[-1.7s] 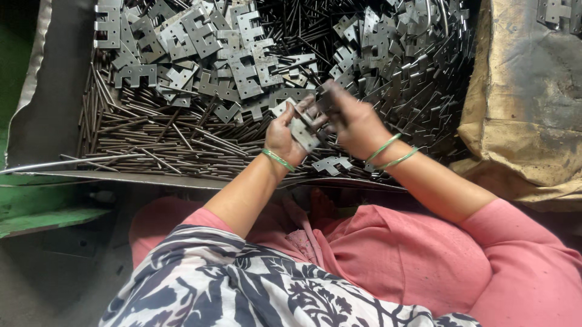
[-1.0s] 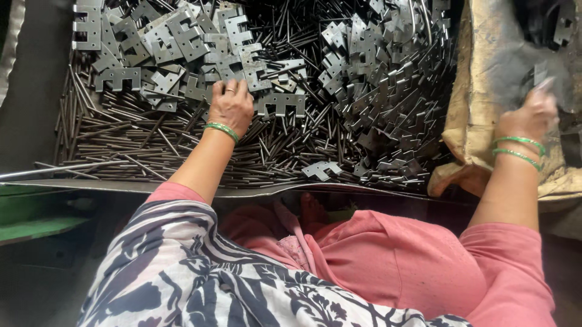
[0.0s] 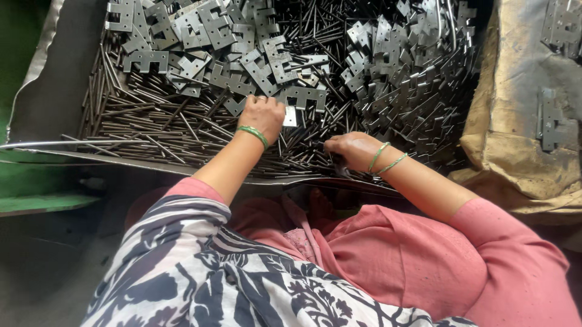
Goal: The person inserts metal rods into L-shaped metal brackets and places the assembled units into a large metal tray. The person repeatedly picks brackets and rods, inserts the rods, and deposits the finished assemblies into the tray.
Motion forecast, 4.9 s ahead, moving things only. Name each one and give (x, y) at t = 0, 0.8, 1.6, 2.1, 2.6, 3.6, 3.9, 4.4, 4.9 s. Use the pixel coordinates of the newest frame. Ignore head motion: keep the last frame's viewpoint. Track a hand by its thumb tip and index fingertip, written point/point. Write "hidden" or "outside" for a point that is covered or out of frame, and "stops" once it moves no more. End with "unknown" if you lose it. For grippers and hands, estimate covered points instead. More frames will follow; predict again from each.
notched steel hinge plate: (285, 115) (302, 134) (564, 81) (546, 113) (546, 113) hidden hidden hidden hidden
notched steel hinge plate: (340, 165) (319, 119) (565, 82) (553, 117) (553, 117) hidden hidden hidden hidden
notched steel hinge plate: hidden hidden (208, 93) (297, 149) (208, 93) (234, 115) (245, 139) (313, 137) (554, 83)
notched steel hinge plate: hidden hidden hidden hidden hidden (343, 133) (344, 139) (329, 146) (555, 85)
notched steel hinge plate: (305, 97) (305, 97) (305, 97) (305, 97) (305, 97) (305, 97) (305, 97) (305, 97) (316, 107)
left hand: (275, 119)/(275, 112) (298, 114)/(312, 115) (240, 127)/(240, 115) (299, 152)/(296, 148) (222, 108)/(216, 71) (247, 108)/(247, 105) (255, 127)/(259, 118) (300, 114)/(323, 115) (326, 137)/(324, 98)
right hand: (344, 159)/(332, 151) (330, 135)/(330, 101) (545, 112)/(562, 86) (388, 120)/(374, 94) (390, 113)/(378, 105) (346, 150)/(354, 120) (351, 154)/(355, 133) (328, 149)/(328, 128) (546, 102)/(560, 78)

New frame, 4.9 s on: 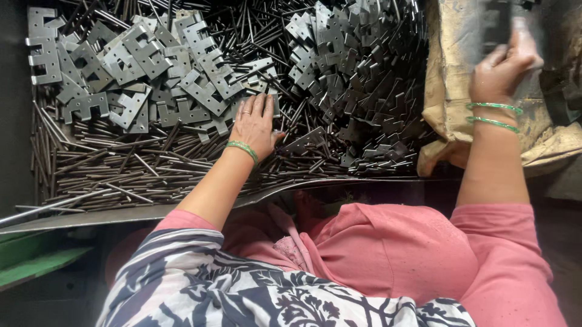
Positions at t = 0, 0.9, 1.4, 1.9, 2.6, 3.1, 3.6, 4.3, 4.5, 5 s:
notched steel hinge plate: (264, 106) (268, 97) (248, 91) (280, 109) (507, 75) (507, 75) hidden hidden hidden hidden
notched steel hinge plate: (306, 143) (322, 126) (336, 108) (291, 121) (512, 76) (512, 76) hidden hidden hidden hidden
notched steel hinge plate: hidden hidden hidden hidden hidden hidden hidden (160, 148) (168, 157) (257, 156)
notched steel hinge plate: hidden hidden hidden hidden hidden hidden (375, 70) (324, 114) (309, 128) (269, 162)
left hand: (285, 132)/(271, 94) (269, 104)/(270, 81) (263, 94)/(266, 91) (283, 109)/(293, 107) (224, 122)/(215, 111) (202, 124)/(209, 104) (218, 118)/(198, 87) (154, 145)/(143, 115) (143, 141)/(149, 113) (227, 130)/(263, 133)
right hand: (493, 49)/(500, 21) (336, 133)/(327, 120) (342, 118)/(334, 99) (306, 135)/(292, 104) (466, 65)/(469, 41) (352, 109)/(342, 102) (384, 64)/(381, 55) (324, 143)/(321, 103) (324, 135)/(324, 98) (269, 178)/(256, 152)

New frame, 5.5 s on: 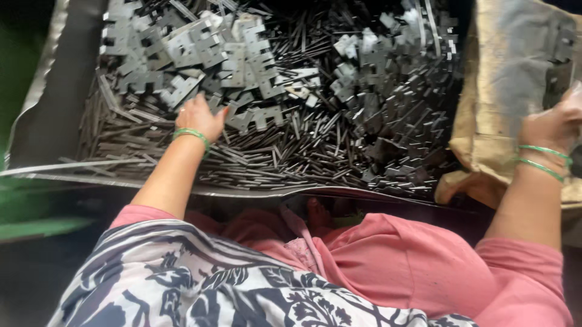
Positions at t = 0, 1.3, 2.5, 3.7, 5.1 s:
notched steel hinge plate: (266, 117) (265, 115) (453, 85) hidden hidden
notched steel hinge plate: hidden (349, 134) (453, 100) hidden hidden
notched steel hinge plate: hidden hidden (256, 117) (248, 76) (323, 128)
notched steel hinge plate: hidden hidden hidden (347, 148) (334, 135)
left hand: (229, 113)/(203, 97) (275, 130)/(274, 122) (288, 129)/(269, 103) (269, 101)/(270, 76) (322, 116)/(338, 123)
right hand: (537, 113)/(552, 92) (359, 135)/(357, 127) (462, 109)/(464, 89) (366, 156)/(349, 142) (343, 152)/(334, 119)

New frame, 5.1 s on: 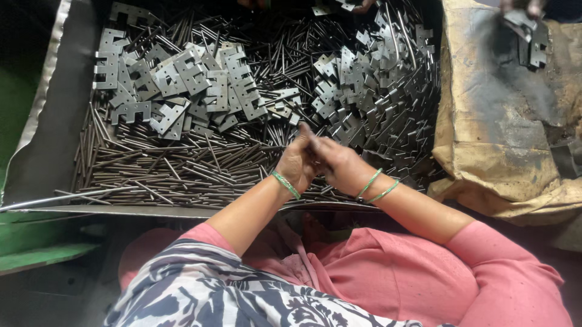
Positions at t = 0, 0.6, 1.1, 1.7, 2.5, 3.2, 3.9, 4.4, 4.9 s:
notched steel hinge plate: (306, 139) (397, 128) (495, 117) (495, 117) hidden hidden hidden hidden hidden
notched steel hinge plate: (314, 145) (415, 131) (501, 119) (501, 119) hidden hidden hidden hidden hidden
notched steel hinge plate: hidden hidden (282, 146) (282, 140) (271, 157) (367, 115) (390, 116) (401, 115) (489, 118)
notched steel hinge plate: hidden hidden hidden (326, 154) (306, 141) (371, 122) (394, 123) (404, 121) (496, 124)
notched steel hinge plate: hidden hidden hidden hidden hidden (285, 102) (266, 104) (263, 151) (272, 156)
notched steel hinge plate: hidden hidden hidden hidden hidden hidden (271, 111) (272, 164) (272, 164)
notched steel hinge plate: hidden hidden hidden hidden hidden hidden (255, 138) (277, 178) (277, 178)
left hand: (302, 128)/(320, 133) (253, 114)/(250, 104) (283, 152)/(279, 145) (272, 142)/(275, 136) (267, 141)/(282, 134) (280, 132)/(283, 88) (267, 126)/(267, 104) (264, 151)/(256, 131) (272, 153)/(270, 144)
right hand: (325, 161)/(313, 130) (483, 119)/(492, 98) (331, 146)/(335, 126) (336, 155)/(337, 144) (321, 150)/(313, 126) (373, 136)/(372, 113) (391, 136)/(385, 115) (418, 125)/(419, 106) (424, 124)/(415, 109)

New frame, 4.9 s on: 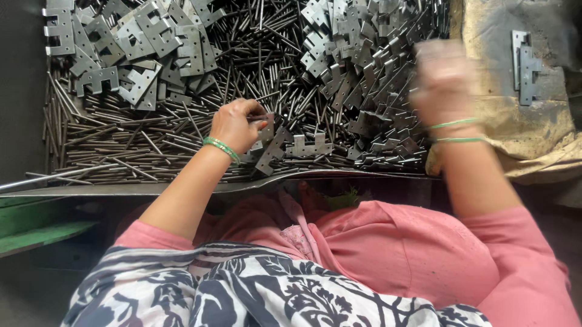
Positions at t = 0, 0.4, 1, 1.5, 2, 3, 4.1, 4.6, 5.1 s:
notched steel hinge plate: (309, 146) (306, 147) (367, 104) (299, 131) (536, 30) hidden hidden hidden hidden
notched steel hinge plate: (262, 127) (199, 100) (264, 89) (292, 126) (534, 29) hidden hidden hidden hidden
notched steel hinge plate: (258, 145) (258, 145) (258, 145) (258, 145) (258, 131) (175, 81) (283, 120) (529, 55) (521, 67)
notched steel hinge plate: hidden hidden hidden hidden hidden (329, 85) (292, 130) (531, 57) (526, 70)
notched steel hinge plate: hidden hidden hidden hidden hidden (245, 142) (245, 142) (246, 158) (224, 121)
left hand: (262, 124)/(259, 114) (181, 80)/(189, 81) (251, 91)/(254, 84) (282, 102)/(302, 103) (259, 146)/(248, 118) (183, 66)/(190, 57) (280, 117)/(296, 116) (257, 151)/(256, 132) (231, 122)/(232, 117)
right hand: (431, 85)/(421, 66) (316, 155)/(301, 142) (365, 98)/(352, 86) (310, 142)/(297, 105) (522, 68)/(531, 35) (342, 84)/(328, 82) (312, 142)/(290, 107) (516, 76)/(542, 36) (366, 85)/(350, 65)

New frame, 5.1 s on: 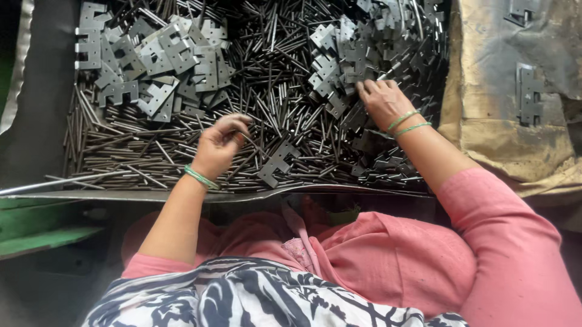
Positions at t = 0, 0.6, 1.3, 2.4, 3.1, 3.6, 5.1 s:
notched steel hinge plate: (238, 133) (267, 130) (274, 141) (527, 89) hidden hidden hidden
notched steel hinge plate: hidden (331, 123) (285, 149) (533, 93) hidden hidden hidden
notched steel hinge plate: (278, 163) (278, 163) hidden (279, 146) (231, 120) (220, 132) hidden
notched steel hinge plate: hidden hidden hidden hidden (393, 104) (349, 129) hidden
left hand: (244, 133)/(245, 129) (255, 140)/(255, 124) (248, 124)/(282, 123) (266, 153)/(275, 138) (201, 111)/(205, 113) (205, 97)/(221, 94) (261, 142)/(252, 118)
right hand: (374, 103)/(359, 84) (346, 117)/(350, 105) (302, 159)/(294, 138) (386, 86)/(378, 76) (398, 84)/(374, 89) (347, 120)/(338, 113) (406, 83)/(402, 60)

